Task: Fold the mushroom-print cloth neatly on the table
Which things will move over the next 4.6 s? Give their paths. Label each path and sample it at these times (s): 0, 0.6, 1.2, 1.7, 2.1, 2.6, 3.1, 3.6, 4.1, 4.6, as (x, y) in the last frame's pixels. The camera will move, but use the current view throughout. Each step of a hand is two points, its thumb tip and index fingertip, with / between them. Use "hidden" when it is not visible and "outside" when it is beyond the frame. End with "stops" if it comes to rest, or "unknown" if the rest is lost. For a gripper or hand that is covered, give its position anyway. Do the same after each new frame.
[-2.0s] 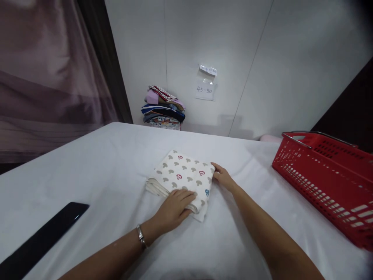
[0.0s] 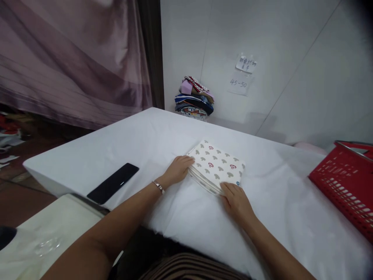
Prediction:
left hand: (185, 168)/(196, 162) (185, 167)/(193, 166) (196, 174)/(197, 175) (199, 175)/(202, 174) (199, 173)/(202, 175) (198, 171)/(203, 173) (199, 170)/(201, 173) (202, 175)/(203, 177) (201, 174)/(203, 178) (199, 173)/(203, 176)
right hand: (225, 195)/(218, 185) (227, 193)/(218, 183) (215, 182)/(213, 181) (215, 179)/(212, 178) (218, 181)/(210, 177) (214, 181)/(209, 178) (216, 179)/(211, 178) (215, 179)/(212, 178) (214, 179)/(211, 177) (209, 182)/(208, 179)

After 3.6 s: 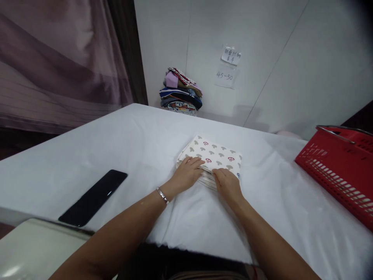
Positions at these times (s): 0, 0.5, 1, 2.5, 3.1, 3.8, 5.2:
white mushroom-print cloth: (211, 159) (210, 160) (210, 159) (210, 159) (210, 161) (213, 163) (208, 167)
left hand: (202, 173)/(203, 174) (201, 171)/(203, 175) (199, 170)/(203, 173) (198, 172)/(200, 174) (195, 176)/(201, 173) (201, 180)/(208, 176) (183, 159)/(182, 163)
right hand: (216, 174)/(212, 174) (215, 174)/(211, 173) (211, 178)/(209, 175) (214, 180)/(207, 175) (213, 184)/(206, 175) (237, 189)/(225, 179) (188, 147)/(192, 155)

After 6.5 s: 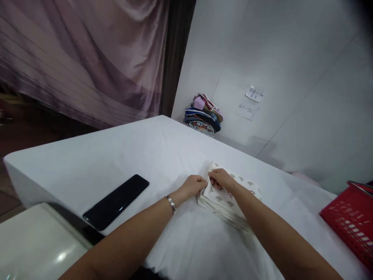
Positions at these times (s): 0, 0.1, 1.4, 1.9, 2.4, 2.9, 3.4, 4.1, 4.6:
left hand: (206, 184)/(207, 187) (207, 185)/(207, 188) (207, 192)/(213, 188) (210, 183)/(205, 190) (211, 187)/(205, 190) (207, 185)/(201, 191) (206, 186)/(204, 192) (205, 188)/(202, 193) (207, 185)/(201, 193)
right hand: (207, 173)/(211, 180) (207, 174)/(211, 181) (207, 198)/(206, 196) (211, 194)/(210, 194) (205, 197)/(202, 197) (217, 167)/(213, 163) (214, 165)/(214, 161) (214, 162)/(213, 165) (239, 174)/(240, 171)

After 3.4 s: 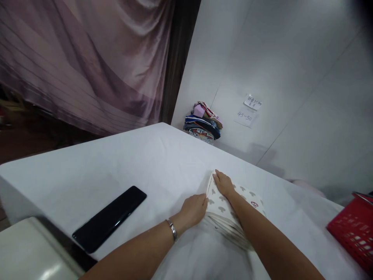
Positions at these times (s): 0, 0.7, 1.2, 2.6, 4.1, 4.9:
white mushroom-print cloth: (233, 208) (232, 207) (234, 207) (231, 194) (239, 195) (239, 195)
left hand: (207, 199)/(205, 205) (205, 201)/(203, 206) (208, 198)/(202, 207) (212, 191)/(202, 189) (261, 216)/(261, 214) (264, 214)/(267, 213)
right hand: (214, 175)/(215, 170) (215, 172)/(214, 175) (241, 185)/(242, 181) (262, 198)/(260, 196) (266, 223)/(264, 215) (275, 222)/(268, 211)

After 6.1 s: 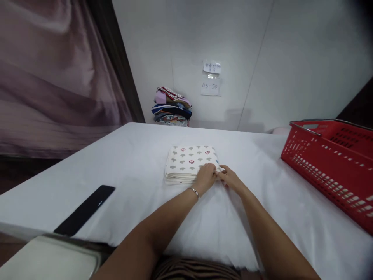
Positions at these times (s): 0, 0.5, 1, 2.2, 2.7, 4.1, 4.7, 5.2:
left hand: (213, 173)/(215, 172) (193, 175)/(197, 172) (178, 176)/(184, 172) (181, 177)/(185, 176) (180, 177)/(185, 175) (194, 180)/(194, 167) (182, 165)/(181, 159) (168, 163)/(170, 164)
right hand: (217, 173)/(218, 166) (215, 175)/(213, 170) (219, 174)/(215, 170) (217, 173)/(213, 173) (216, 173)/(212, 173) (198, 159)/(202, 152) (200, 160)/(203, 154) (175, 157)/(177, 162)

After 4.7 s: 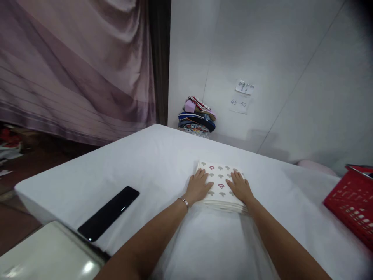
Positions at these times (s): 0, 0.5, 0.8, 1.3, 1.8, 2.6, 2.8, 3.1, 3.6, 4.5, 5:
left hand: (212, 183)/(209, 175) (196, 176)/(197, 178) (196, 177)/(198, 179) (195, 178)/(198, 181) (197, 180)/(197, 183) (196, 179)/(198, 184) (196, 179)/(197, 185) (198, 178)/(197, 184) (200, 179)/(198, 185) (197, 180)/(195, 179) (197, 181)/(196, 182)
right hand: (228, 181)/(230, 173) (205, 172)/(205, 177) (199, 175)/(201, 178) (196, 173)/(198, 178) (200, 168)/(199, 171) (195, 197)/(197, 198) (197, 194)/(196, 197) (195, 194)/(193, 197) (195, 200)/(192, 196) (200, 182)/(195, 181) (192, 169)/(195, 161)

